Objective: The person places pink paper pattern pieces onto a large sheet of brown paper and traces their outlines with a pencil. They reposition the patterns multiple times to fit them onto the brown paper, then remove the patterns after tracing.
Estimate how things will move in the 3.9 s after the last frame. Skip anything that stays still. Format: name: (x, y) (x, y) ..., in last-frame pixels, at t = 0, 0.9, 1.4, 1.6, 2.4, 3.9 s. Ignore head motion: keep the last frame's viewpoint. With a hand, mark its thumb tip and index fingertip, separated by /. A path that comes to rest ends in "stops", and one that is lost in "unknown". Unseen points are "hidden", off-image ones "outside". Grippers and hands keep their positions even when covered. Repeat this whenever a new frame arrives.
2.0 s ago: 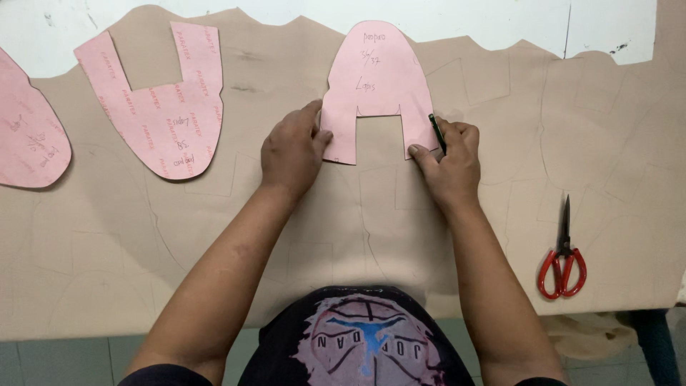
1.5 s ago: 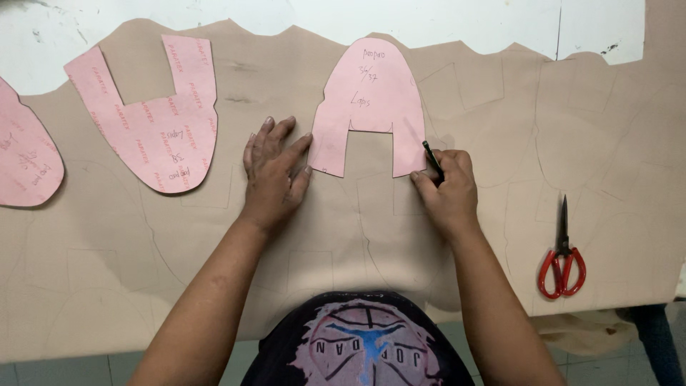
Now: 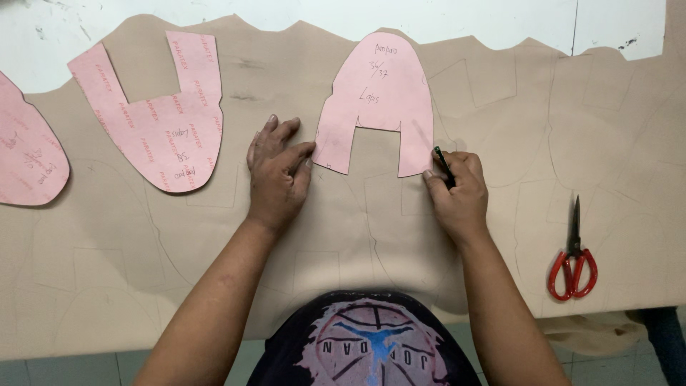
left hand: (308, 163)/(313, 150) (310, 164)/(318, 156) (318, 169)/(319, 157) (316, 170)/(318, 157) (317, 175)/(327, 165) (296, 147)/(297, 132)
right hand: (428, 174)/(434, 156) (437, 169)/(441, 149) (438, 169)/(442, 149) (435, 170)/(440, 149) (442, 161)/(447, 149) (415, 176)/(416, 164)

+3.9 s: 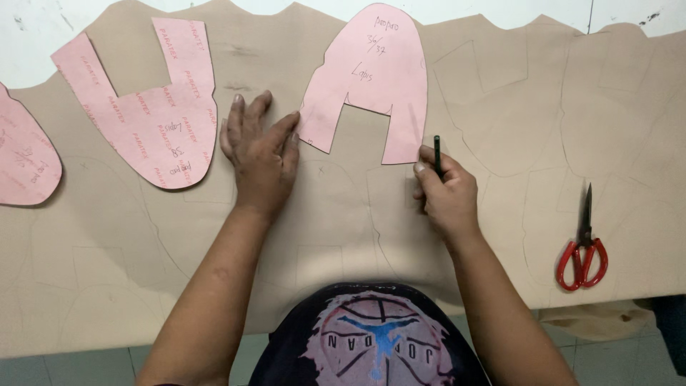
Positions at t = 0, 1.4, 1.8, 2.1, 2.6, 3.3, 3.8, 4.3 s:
plain pink U-shaped paper pattern: (372, 81) (375, 101) (371, 124) (352, 139) (347, 157) (364, 101) (361, 101) (356, 95)
dark pencil: (437, 158) (406, 201) (399, 105) (384, 103) (387, 114) (439, 107) (429, 128) (421, 125)
left hand: (296, 138)/(296, 121) (317, 141)/(292, 104) (320, 125)/(333, 104) (318, 92)/(293, 49) (313, 102)/(301, 79) (317, 113)/(302, 61) (318, 127)/(294, 16) (313, 116)/(291, 16)
right hand: (419, 165)/(420, 152) (384, 216)/(387, 188) (382, 134)/(393, 86) (369, 151)/(396, 109) (364, 133)/(389, 111) (411, 113)/(414, 114) (406, 138)/(414, 112) (401, 131)/(412, 107)

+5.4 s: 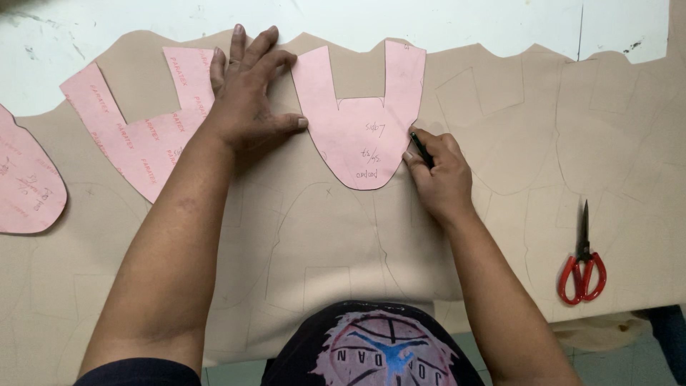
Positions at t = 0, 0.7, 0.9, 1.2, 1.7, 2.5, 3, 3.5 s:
left hand: (315, 131)/(301, 59) (313, 129)/(296, 62) (313, 129)/(296, 61) (314, 131)/(294, 67) (309, 124)/(293, 72) (314, 109)/(301, 71) (312, 113)/(303, 49) (315, 110)/(303, 53)
right hand: (407, 155)/(412, 130) (406, 152)/(415, 131) (406, 154)/(414, 136) (408, 150)/(415, 131) (410, 152)/(415, 132) (403, 160)/(411, 146) (404, 161)/(413, 145) (407, 157)/(417, 141)

